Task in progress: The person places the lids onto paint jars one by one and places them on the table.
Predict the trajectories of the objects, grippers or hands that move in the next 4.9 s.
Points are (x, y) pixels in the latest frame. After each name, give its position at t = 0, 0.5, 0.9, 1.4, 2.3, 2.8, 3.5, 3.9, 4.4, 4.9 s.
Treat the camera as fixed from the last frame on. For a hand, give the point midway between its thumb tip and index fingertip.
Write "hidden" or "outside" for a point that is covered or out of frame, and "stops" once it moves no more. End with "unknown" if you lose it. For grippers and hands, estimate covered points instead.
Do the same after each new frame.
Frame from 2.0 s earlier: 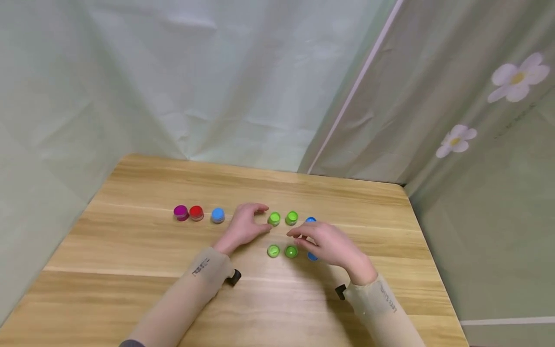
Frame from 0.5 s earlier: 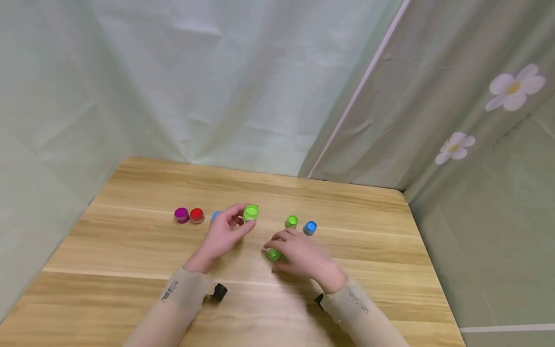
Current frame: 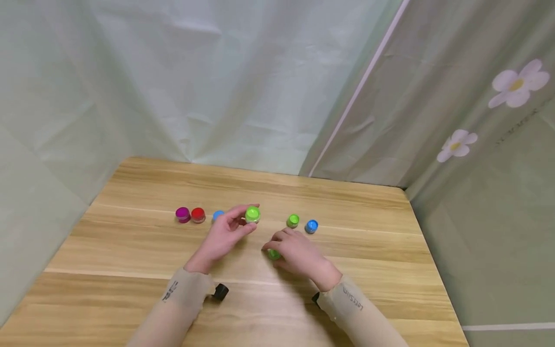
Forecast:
small green paint jar: (252, 216) (254, 216) (256, 217) (262, 222) (263, 226) (265, 228) (265, 226) (265, 226) stops
green jar lid: (273, 254) (274, 249) (287, 228) (291, 213) (270, 220) stops
left hand: (247, 215) (246, 217) (249, 219) (254, 222) (257, 226) stops
right hand: (259, 257) (259, 251) (272, 232) (278, 213) (257, 224) (256, 225) (256, 225) (260, 220) (258, 225) (255, 225)

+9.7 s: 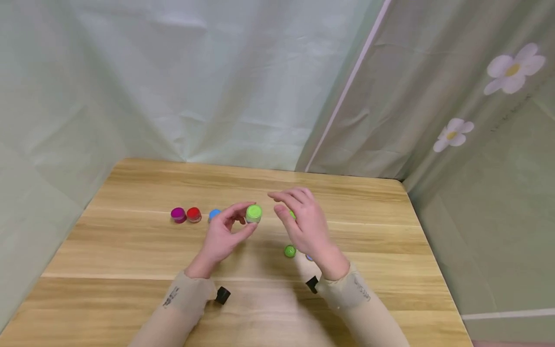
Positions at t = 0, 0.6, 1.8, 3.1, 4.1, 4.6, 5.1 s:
small green paint jar: (253, 217) (230, 215) (231, 221) stops
green jar lid: (254, 211) (230, 211) (232, 217) stops
left hand: (245, 214) (223, 215) (222, 216) (232, 206) (280, 215) (284, 218) (284, 218)
right hand: (263, 201) (281, 206) (279, 214) (292, 212) (302, 221) stops

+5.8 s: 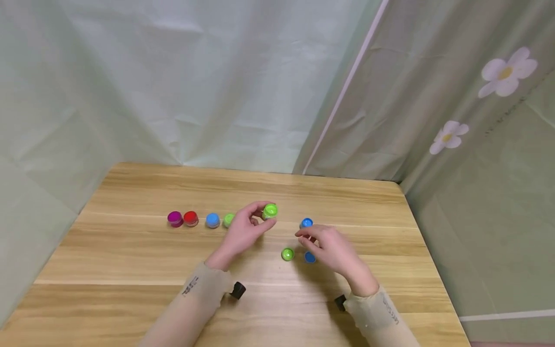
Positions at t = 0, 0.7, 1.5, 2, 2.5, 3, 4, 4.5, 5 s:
small green paint jar: (270, 211) (258, 211) (262, 215) (268, 220) (268, 225) stops
green jar lid: (287, 254) (287, 252) (291, 226) (283, 214) (274, 220) stops
left hand: (265, 212) (253, 214) (257, 218) (263, 224) (264, 229) stops
right hand: (288, 239) (274, 256) (278, 227) (274, 221) (262, 223) (264, 229) (263, 223) (262, 232) (261, 221)

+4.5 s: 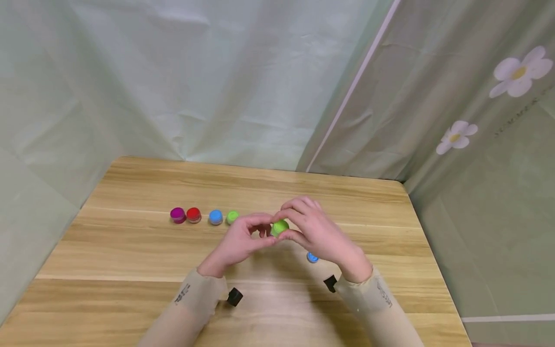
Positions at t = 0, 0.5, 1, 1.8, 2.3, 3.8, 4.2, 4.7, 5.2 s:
right hand: (266, 232) (266, 220) (269, 228) (269, 231) (265, 227) (265, 230) (265, 228) (265, 227) (261, 225)

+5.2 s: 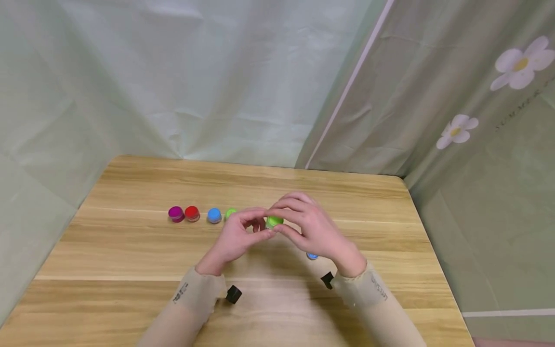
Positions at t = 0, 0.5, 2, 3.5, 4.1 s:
small green paint jar: (272, 225) (273, 224) (246, 213) (247, 218) (247, 219)
green jar lid: (275, 220) (276, 219) (247, 209) (248, 215) (248, 215)
left hand: (266, 225) (266, 225) (239, 213) (240, 216) (247, 212)
right hand: (259, 223) (261, 222) (296, 222) (303, 224) (304, 223)

